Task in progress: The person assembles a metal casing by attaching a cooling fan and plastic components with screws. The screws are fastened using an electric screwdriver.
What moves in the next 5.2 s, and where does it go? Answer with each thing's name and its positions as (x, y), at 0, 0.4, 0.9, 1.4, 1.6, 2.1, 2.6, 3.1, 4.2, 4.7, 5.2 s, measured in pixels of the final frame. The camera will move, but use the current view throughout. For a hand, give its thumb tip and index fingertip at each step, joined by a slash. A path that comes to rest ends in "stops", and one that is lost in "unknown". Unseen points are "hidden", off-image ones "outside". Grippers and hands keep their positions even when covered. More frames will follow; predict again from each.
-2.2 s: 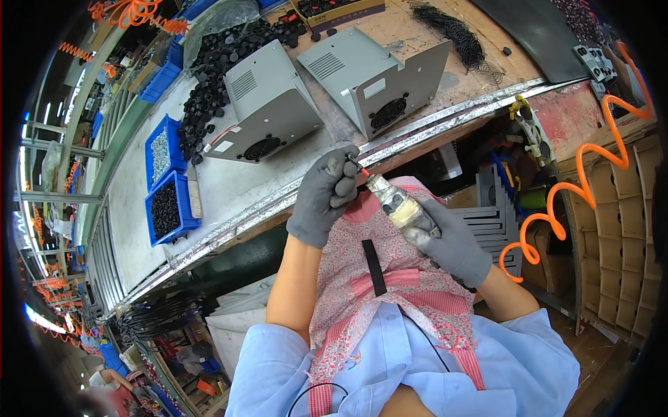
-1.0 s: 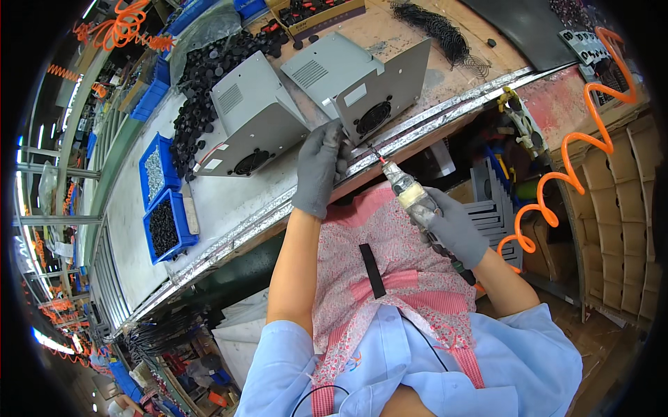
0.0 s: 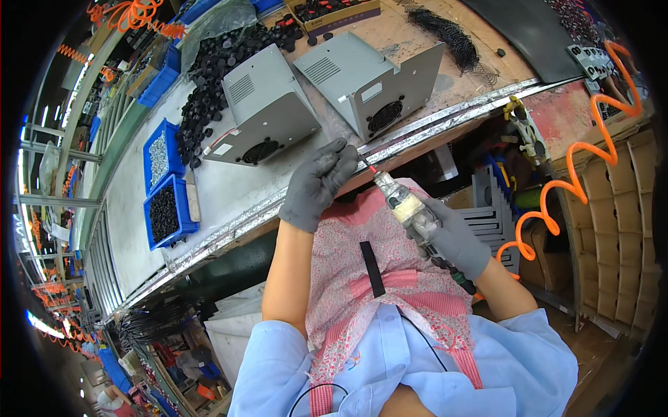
powered screwdriver with taped body: (412, 213) (402, 220) (404, 219) (446, 190) (443, 184) (445, 177) (453, 170) (449, 170) (436, 177) (434, 175) (449, 157)
left hand: (328, 156)/(340, 144) (330, 151)/(345, 140) (342, 152)/(352, 139) (363, 137)/(348, 121) (380, 137)/(370, 120) (379, 137)/(372, 123) (170, 199)/(165, 196) (180, 212)/(168, 205) (400, 114)/(385, 95) stops
right hand: (413, 219)/(407, 213) (404, 231)/(400, 209) (409, 225)/(398, 216) (443, 190)/(436, 182) (441, 182)/(432, 178) (446, 162)/(436, 177) (454, 168)/(445, 165) (455, 166)/(445, 166) (437, 178)/(435, 168) (438, 176)/(433, 169) (451, 165)/(452, 148)

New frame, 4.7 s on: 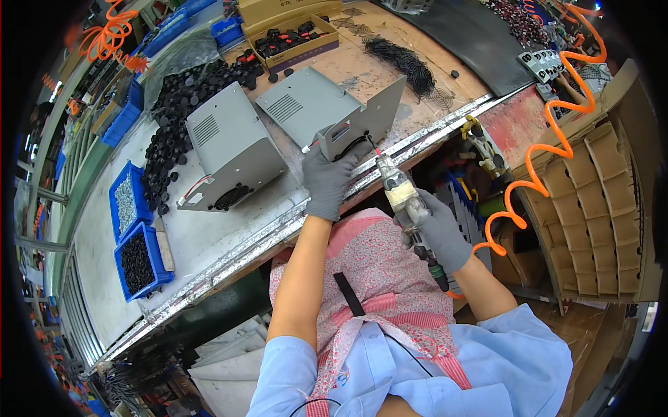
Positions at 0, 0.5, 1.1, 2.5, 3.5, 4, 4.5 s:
powered screwdriver with taped body: (405, 204) (420, 186) (500, 155) hidden hidden (475, 111) (475, 111)
gray metal casing with fan: (333, 115) (331, 115) (319, 123) (311, 127) (309, 123) (317, 121) (310, 115)
red and black rocker switch: hidden hidden hidden hidden (308, 32) (370, 60) (353, 147)
red and black rocker switch: hidden hidden hidden hidden hidden (380, 74) (377, 168)
left hand: (367, 146)/(349, 131) (365, 147)/(347, 130) (331, 164)/(304, 145) (348, 191)/(329, 163) (342, 183)/(324, 158) (341, 173)/(317, 154) (327, 158)/(314, 147)
right hand: (407, 203)/(400, 196) (419, 191)/(417, 174) (495, 166)/(506, 152) (303, 48)/(298, 37) (302, 37)/(299, 26) (384, 52)/(370, 51) (367, 145)/(356, 126)

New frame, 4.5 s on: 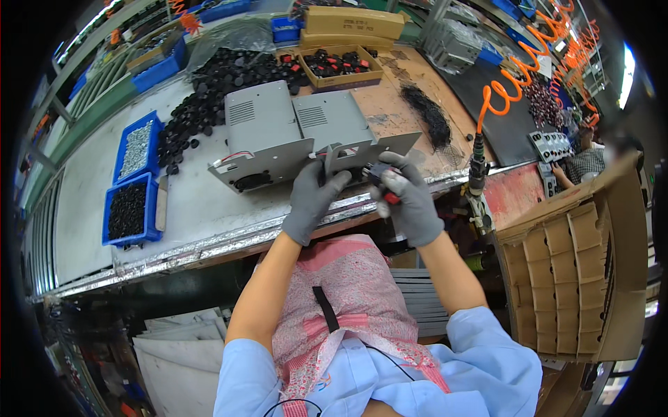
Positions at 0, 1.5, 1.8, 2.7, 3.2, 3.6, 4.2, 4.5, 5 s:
red and black rocker switch: (376, 174) (353, 151) (351, 158) (351, 158) (351, 158) (351, 158) (351, 158) (351, 158) hidden
red and black rocker switch: (390, 197) hidden hidden (236, 198) (236, 174) (242, 168) hidden hidden hidden
left hand: (347, 177)/(335, 164) (347, 153)/(333, 123) (337, 201)/(323, 168) (225, 208)/(242, 188) (238, 174)/(220, 152) (240, 172)/(234, 145) (246, 197)/(231, 169) (274, 236)/(269, 214) (242, 217)/(245, 207)
right hand: (389, 176)/(383, 158) (355, 157)/(365, 138) (349, 178)/(357, 147) (252, 206)/(232, 188) (257, 180)/(235, 159) (250, 175)/(254, 150) (292, 187)/(296, 160) (391, 189)/(405, 164) (413, 205)/(410, 197)

